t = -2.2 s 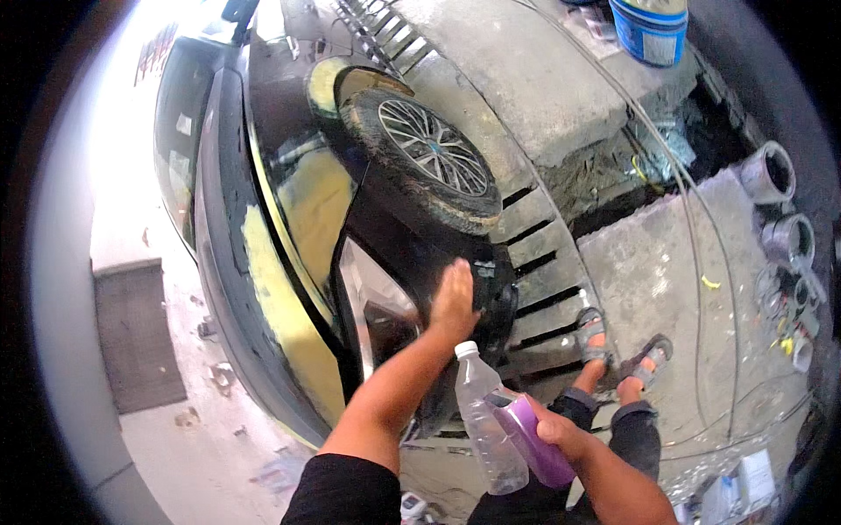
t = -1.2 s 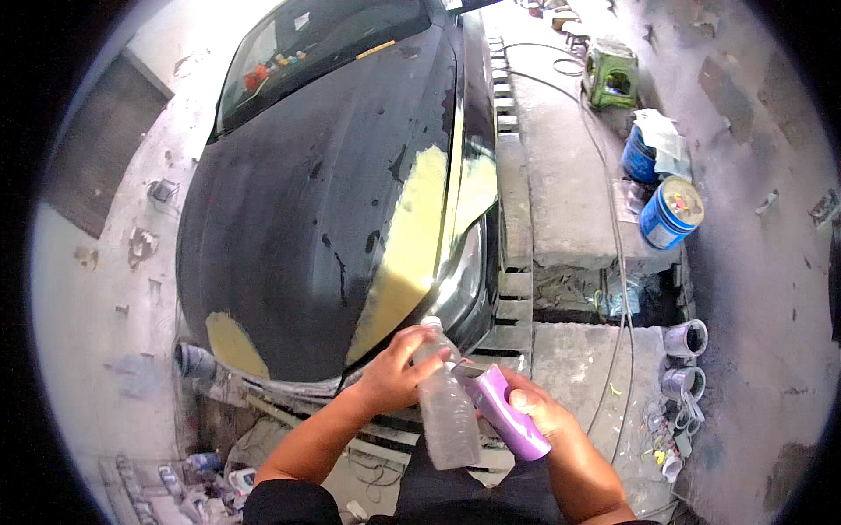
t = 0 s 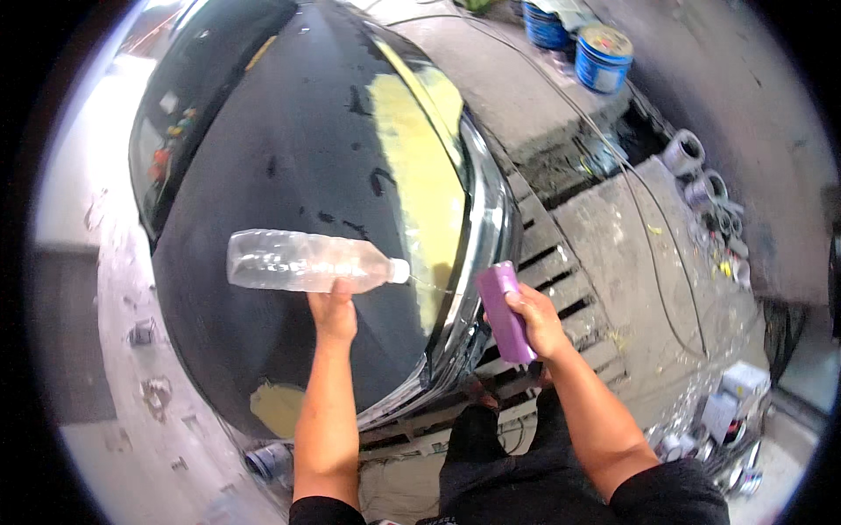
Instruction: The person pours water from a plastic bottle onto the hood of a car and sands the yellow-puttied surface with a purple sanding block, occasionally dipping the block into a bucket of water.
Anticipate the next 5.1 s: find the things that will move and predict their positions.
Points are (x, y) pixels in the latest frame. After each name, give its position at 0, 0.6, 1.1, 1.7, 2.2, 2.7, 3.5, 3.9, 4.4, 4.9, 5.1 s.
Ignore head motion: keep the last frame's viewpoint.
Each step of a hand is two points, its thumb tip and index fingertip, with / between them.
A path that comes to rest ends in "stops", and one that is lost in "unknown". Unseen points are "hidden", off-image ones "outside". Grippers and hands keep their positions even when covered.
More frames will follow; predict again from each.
clear plastic water bottle: (313, 262) (315, 235) (315, 235) (315, 234) (316, 231) (316, 230) (317, 230) (316, 233) (316, 232) (291, 161) (299, 162)
purple sanding block: (506, 312) (444, 338) (442, 317) (439, 331) (439, 344) (438, 347) (436, 348) (445, 298) (441, 305) (443, 278) (442, 258)
left hand: (340, 284)/(320, 245) (305, 255)/(332, 216) (306, 255)/(334, 215) (306, 252)/(329, 217) (306, 250)/(330, 215) (303, 249)/(329, 214) (308, 250)/(331, 214) (309, 251)/(330, 215) (309, 250)/(330, 215) (281, 166)/(302, 151) (284, 165)/(305, 149)
right hand: (505, 296)/(492, 289) (429, 356)/(443, 332) (427, 332)/(439, 307) (424, 351)/(434, 326) (424, 357)/(434, 332) (424, 359)/(433, 336) (424, 359)/(435, 335) (434, 321)/(447, 296) (427, 325)/(440, 299) (431, 297)/(445, 268) (424, 277)/(440, 247)

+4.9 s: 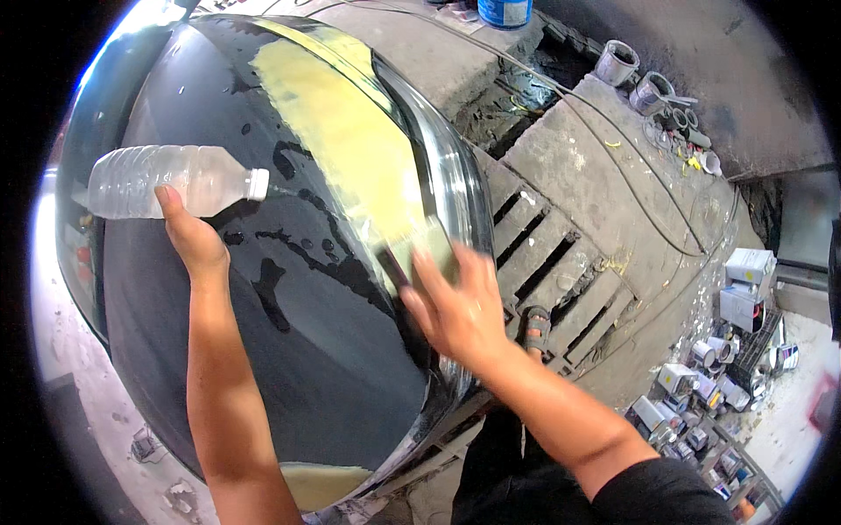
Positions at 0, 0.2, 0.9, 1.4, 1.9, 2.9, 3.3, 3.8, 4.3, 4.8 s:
clear plastic water bottle: (175, 181) (185, 178) (184, 188) (185, 184) (190, 178) (190, 184) (194, 176) stops
purple sanding block: (418, 260) (407, 233) (426, 271) (428, 276) (397, 224) (399, 237) (371, 164) (360, 181) (375, 222) (362, 192)
left hand: (161, 190)/(188, 165) (164, 188)/(191, 160) (164, 201)/(192, 169) (163, 198)/(189, 165) (167, 188)/(196, 161) (167, 195)/(196, 165) (178, 189)/(207, 167) (185, 186)/(214, 173) (190, 183)/(216, 171) (191, 182)/(219, 169)
right hand: (410, 292)/(416, 245) (391, 268)/(400, 218) (407, 291)/(417, 248) (408, 300)/(419, 258) (389, 275)/(400, 227) (399, 287)/(395, 239) (370, 214)/(369, 168) (361, 227)/(355, 180) (370, 251)/(364, 205) (359, 231)/(348, 182)

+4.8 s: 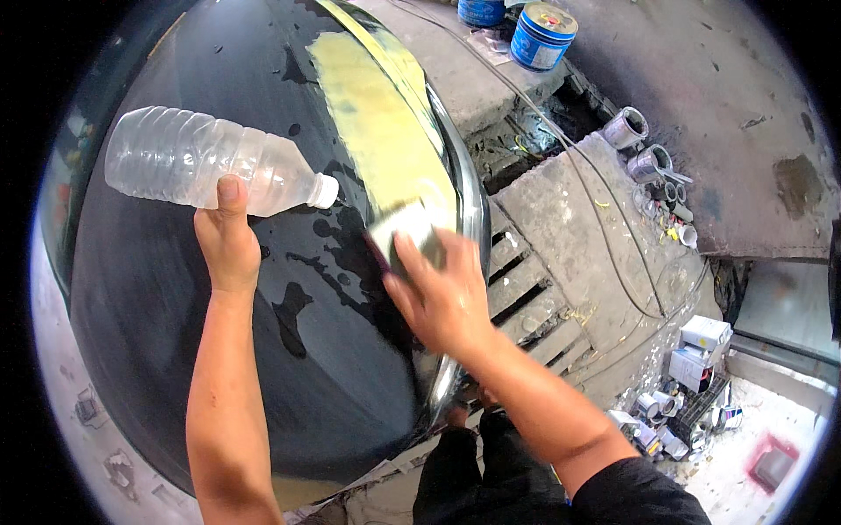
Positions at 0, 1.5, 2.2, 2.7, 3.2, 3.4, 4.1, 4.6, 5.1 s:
clear plastic water bottle: (217, 165) (230, 162) (227, 165) (227, 158) (241, 132) (255, 123) (247, 130) (252, 124) (252, 124)
purple sanding block: (405, 238) (394, 144) (431, 301) (433, 302) (430, 299) (444, 156) (439, 281) (455, 227) (467, 181)
left hand: (221, 176)/(247, 162) (228, 173)/(247, 174) (223, 176)/(244, 177) (225, 169)/(246, 168) (237, 131)/(261, 130) (250, 122)/(271, 130) (244, 132)/(266, 134) (246, 123)/(271, 128) (245, 127)/(267, 126)
right hand: (390, 273)/(396, 225) (386, 189)/(396, 147) (415, 325)/(420, 282) (415, 319)/(426, 278) (414, 320)/(428, 276) (421, 194)/(441, 156) (422, 304)/(443, 257) (441, 253)/(465, 215) (443, 222)/(465, 184)

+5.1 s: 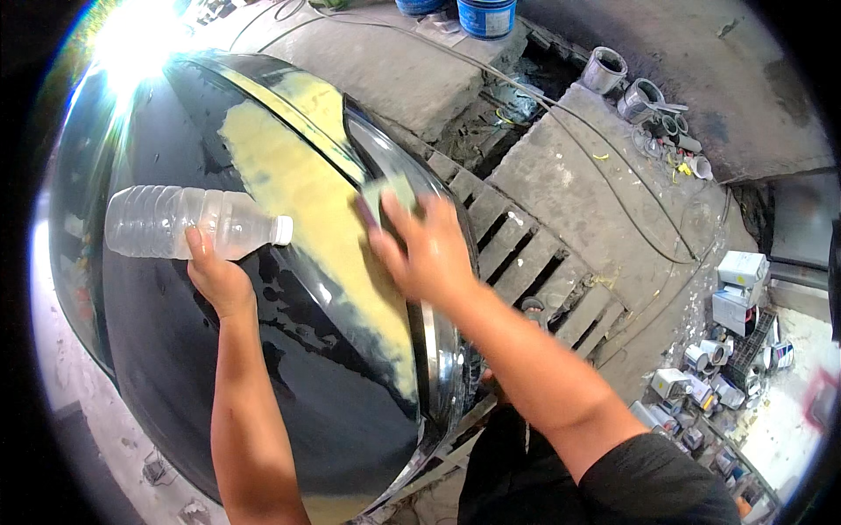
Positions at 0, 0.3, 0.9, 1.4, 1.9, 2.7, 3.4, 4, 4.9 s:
clear plastic water bottle: (195, 224) (191, 231) (196, 224) (187, 235) (178, 250) (184, 268) (180, 271) (181, 280) (180, 269)
purple sanding block: (388, 205) (400, 342) (354, 249) (327, 221) (295, 175) (323, 209) (289, 185) (300, 198) (287, 193)
left hand: (187, 233)/(210, 217) (185, 238)/(212, 225) (187, 231)/(217, 219) (179, 250)/(208, 225) (178, 255)/(202, 230) (193, 257)/(201, 236) (192, 254)/(203, 232) (194, 260)/(193, 243) (193, 256)/(198, 239)
right hand: (377, 252)/(386, 208) (395, 369)/(384, 331) (359, 289)/(345, 247) (333, 262)/(320, 217) (299, 210)/(292, 170) (315, 231)/(305, 189) (292, 208)/(292, 172) (293, 221)/(291, 182) (291, 238)/(287, 192)

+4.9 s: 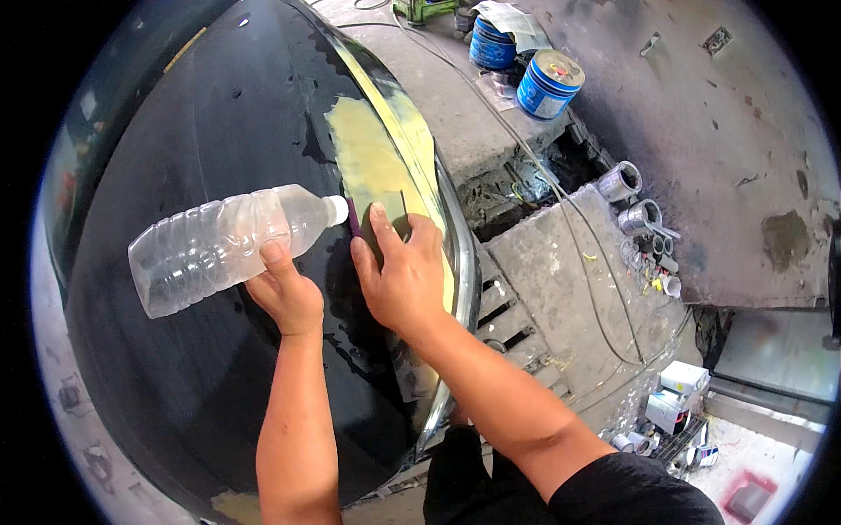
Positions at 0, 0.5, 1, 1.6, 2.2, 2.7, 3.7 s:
clear plastic water bottle: (233, 244) (234, 243) (234, 242) (260, 228) (256, 231) (255, 234) (244, 241)
purple sanding block: (380, 220) (396, 272) (397, 305) (395, 207) (412, 291) (422, 328) (406, 223)
left hand: (264, 241)/(260, 218) (259, 246)/(266, 224) (260, 246)/(268, 226) (285, 238)/(285, 221) (279, 241)/(282, 229) (274, 243)/(275, 230) (256, 255)/(264, 237)
right hand: (364, 264)/(383, 221) (383, 304)/(397, 265) (386, 324)/(395, 285) (393, 251)/(400, 213) (402, 325)/(406, 283) (416, 349)/(415, 311) (409, 269)/(415, 226)

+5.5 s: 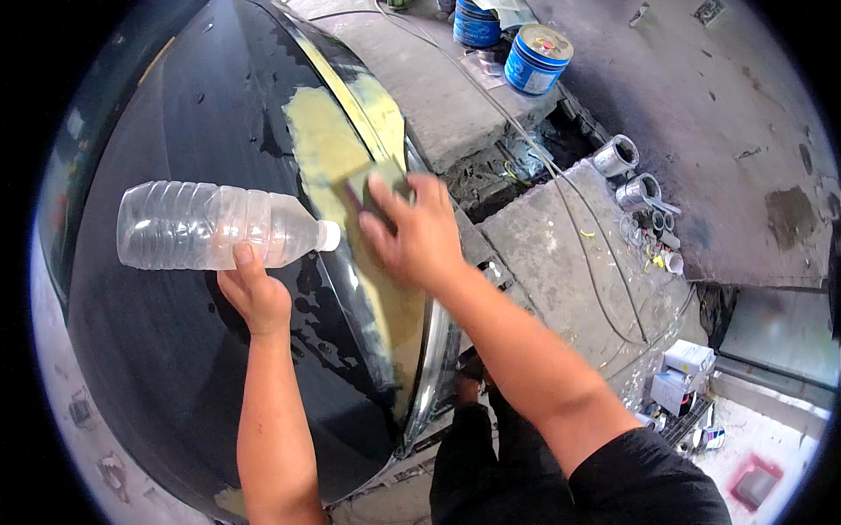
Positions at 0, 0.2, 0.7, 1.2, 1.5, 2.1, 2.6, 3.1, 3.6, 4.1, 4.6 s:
clear plastic water bottle: (223, 228) (224, 229) (222, 232) (219, 237) (216, 244) (155, 190) (171, 176) (177, 167) (180, 172) stops
purple sanding block: (377, 190) (396, 299) (408, 337) (402, 307) (393, 268) (372, 209) (338, 176) (319, 135) (313, 135) (331, 177) (333, 173)
left hand: (234, 242)/(246, 220) (237, 242)/(246, 220) (230, 246)/(243, 228) (227, 252)/(240, 233) (230, 253)/(230, 224) (157, 190)/(173, 180) (173, 175)/(184, 171) (180, 168)/(201, 172) (184, 173)/(201, 179) stops
right hand: (373, 236)/(376, 195) (392, 326)/(395, 289) (400, 348)/(401, 311) (398, 336)/(398, 294) (387, 305)/(388, 262) (354, 231)/(364, 186) (324, 195)/(332, 152) (305, 163)/(318, 126) (304, 169)/(314, 134) (321, 197)/(324, 157) (324, 199)/(328, 155)

